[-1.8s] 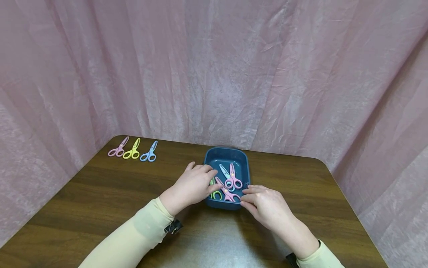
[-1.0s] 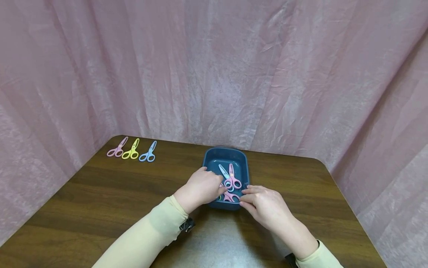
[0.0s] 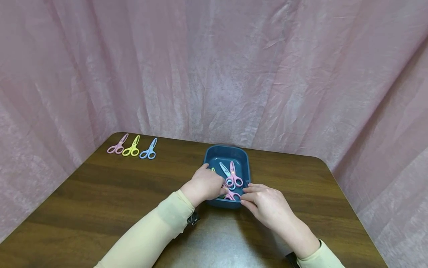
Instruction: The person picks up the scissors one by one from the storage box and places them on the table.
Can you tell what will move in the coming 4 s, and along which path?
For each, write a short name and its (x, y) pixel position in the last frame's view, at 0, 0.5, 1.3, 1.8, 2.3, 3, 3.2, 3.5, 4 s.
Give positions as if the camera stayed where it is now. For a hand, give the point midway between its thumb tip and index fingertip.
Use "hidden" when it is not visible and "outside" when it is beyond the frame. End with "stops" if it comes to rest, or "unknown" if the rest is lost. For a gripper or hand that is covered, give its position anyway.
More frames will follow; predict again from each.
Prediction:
green craft scissors: (215, 182) (216, 177) (217, 178) (218, 178) (217, 178) (218, 178) (218, 177) (219, 176) (222, 174)

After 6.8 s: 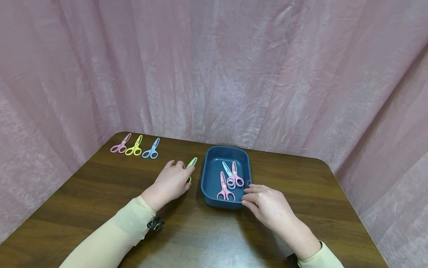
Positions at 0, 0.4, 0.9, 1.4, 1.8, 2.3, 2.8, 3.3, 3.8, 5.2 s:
green craft scissors: (189, 168) (187, 171) (187, 172) (187, 172) (187, 172) (187, 174) (186, 174) (186, 173) (186, 168) (183, 157)
left hand: (189, 177) (187, 179) (187, 181) (186, 183) (187, 183) (187, 186) (188, 191) (189, 189) (189, 183) (188, 169)

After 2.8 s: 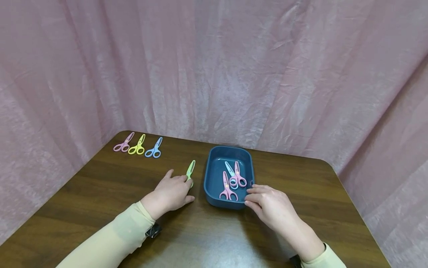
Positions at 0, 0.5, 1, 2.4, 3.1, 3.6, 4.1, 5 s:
green craft scissors: (189, 173) (188, 172) (188, 167) (185, 157) (182, 154) (178, 152) (175, 150) (174, 149)
left hand: (190, 191) (191, 189) (191, 182) (191, 169) (187, 165) (184, 162) (181, 161) (180, 160)

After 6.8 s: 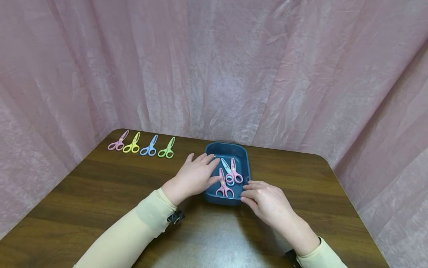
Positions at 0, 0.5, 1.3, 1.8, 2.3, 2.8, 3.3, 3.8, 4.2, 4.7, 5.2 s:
pink craft scissors: (233, 172) (233, 172) (233, 172) (233, 172) (232, 173) (228, 175) (228, 175) (227, 174) (227, 174) (230, 170) (227, 165)
left hand: (218, 169) (227, 178) (230, 185) (230, 186) (228, 184) (227, 180) (229, 187) (226, 187) (226, 186) (228, 178) (226, 173)

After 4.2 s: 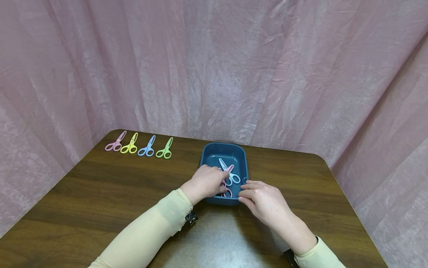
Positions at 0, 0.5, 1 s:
pink craft scissors: (225, 174) (228, 170) (225, 165)
left hand: (224, 186) (226, 177) (224, 172)

